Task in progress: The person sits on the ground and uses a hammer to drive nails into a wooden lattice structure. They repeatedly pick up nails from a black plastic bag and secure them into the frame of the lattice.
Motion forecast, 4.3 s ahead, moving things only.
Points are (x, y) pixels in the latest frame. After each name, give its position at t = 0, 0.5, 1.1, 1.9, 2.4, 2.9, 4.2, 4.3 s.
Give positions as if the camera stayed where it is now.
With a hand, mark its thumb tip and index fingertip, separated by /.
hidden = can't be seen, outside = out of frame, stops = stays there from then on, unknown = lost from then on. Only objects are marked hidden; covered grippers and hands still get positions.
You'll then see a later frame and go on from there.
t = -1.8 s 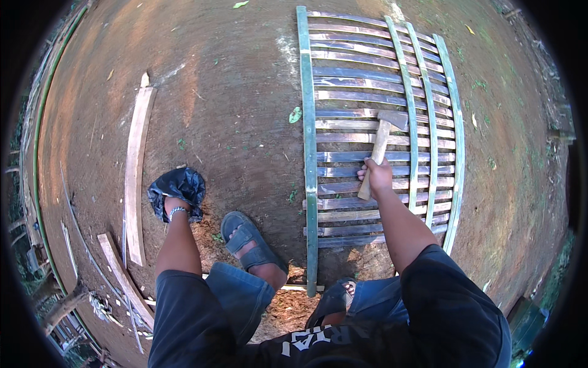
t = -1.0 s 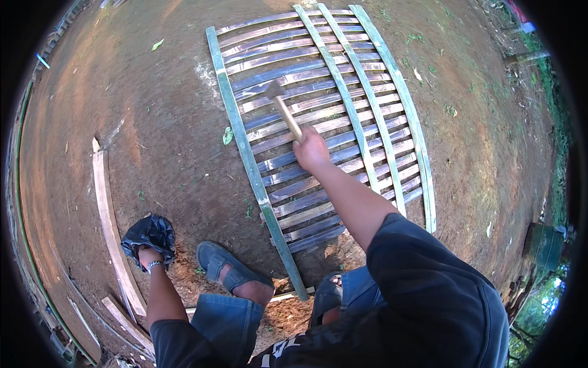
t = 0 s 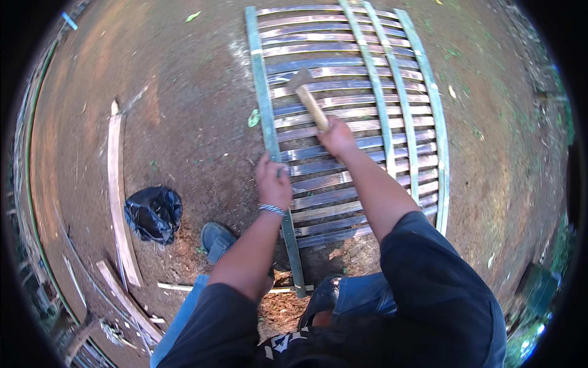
hatchet-style hammer with wooden handle: (311, 103) (317, 104) (333, 121) (322, 110) (313, 122) (314, 124) (310, 145) (311, 145)
small metal nail: (280, 171) (286, 157) (286, 156) (285, 156) (283, 155) (276, 147) (281, 142) (280, 142)
left hand: (281, 168)/(278, 165) (286, 159)/(283, 155) (286, 161)/(284, 156) (285, 161)/(283, 157) (284, 159)/(280, 155) (276, 147)/(272, 147) (280, 146)/(279, 144) (280, 146)/(279, 144)
right hand: (320, 133)/(324, 124) (326, 134)/(331, 125) (354, 145)/(341, 117) (325, 138)/(333, 109) (308, 144)/(318, 121) (308, 146)/(319, 124) (333, 172)/(327, 153) (333, 172)/(327, 153)

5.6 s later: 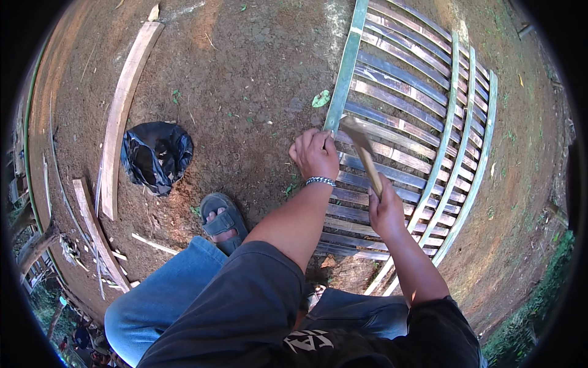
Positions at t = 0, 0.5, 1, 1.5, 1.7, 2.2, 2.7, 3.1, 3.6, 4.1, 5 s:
hatchet-style hammer with wooden handle: (366, 156) (366, 160) (363, 160) (356, 154) (377, 175) (363, 147) (352, 155) (405, 161) (393, 169) (368, 176) (408, 221)
left hand: (328, 138)/(328, 133) (329, 139)/(329, 136) (325, 146)/(320, 132) (322, 142)/(320, 137) (322, 142)/(320, 136) (322, 141)/(320, 135) (322, 142)/(320, 135) (327, 142)/(318, 129) (326, 135)/(321, 104) (324, 135)/(321, 103) (157, 141)/(159, 141)
right hand: (371, 191)/(376, 171) (369, 193)/(375, 176) (365, 196)/(373, 178) (362, 192)/(368, 173) (364, 195)/(370, 177) (365, 186)/(372, 168) (364, 189)/(369, 173) (380, 188)/(385, 185) (369, 194)/(375, 190) (355, 210)/(363, 200) (389, 245)/(391, 241)

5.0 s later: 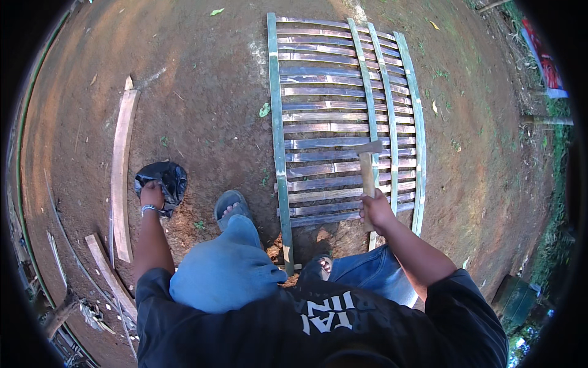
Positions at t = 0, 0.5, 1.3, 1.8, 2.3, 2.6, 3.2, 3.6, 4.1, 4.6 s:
hatchet-style hammer with wooden handle: (367, 171) (342, 186) (326, 154) (278, 138) (273, 133) (304, 139) (333, 164) (315, 149) stops
small metal nail: hidden hidden (190, 148) (263, 184) (261, 184) (259, 165) (278, 121) stops
left hand: (156, 182)/(158, 183) (169, 191)/(167, 191) (190, 149)/(187, 144) (261, 183)/(258, 177) (255, 184)/(258, 181) (257, 167)/(258, 165) (278, 121)/(275, 125) stops
right hand: (361, 196)/(362, 193) (339, 215)/(342, 212) (314, 195)/(322, 186) (263, 190)/(272, 175) (257, 185)/(268, 168) (293, 188)/(302, 171) (328, 207)/(333, 195) (315, 186)/(319, 175) (312, 185)/(317, 176) (320, 185)/(323, 172)

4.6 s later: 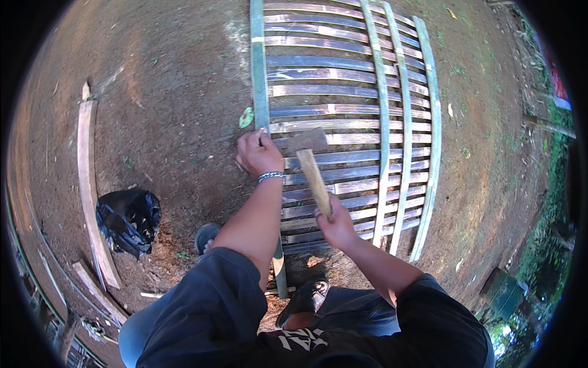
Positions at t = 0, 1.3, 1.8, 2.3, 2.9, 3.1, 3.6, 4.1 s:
hatchet-style hammer with wooden handle: (311, 170) (293, 147) (297, 146) (305, 142) (300, 147) (297, 152) (307, 132) (295, 147)
right hand: (317, 212)/(320, 193) (313, 180)/(312, 159) (313, 178)/(312, 157) (316, 175)/(318, 155) (310, 184)/(314, 165) (310, 186)/(312, 165) (314, 170)/(320, 151) (311, 182)/(315, 162)

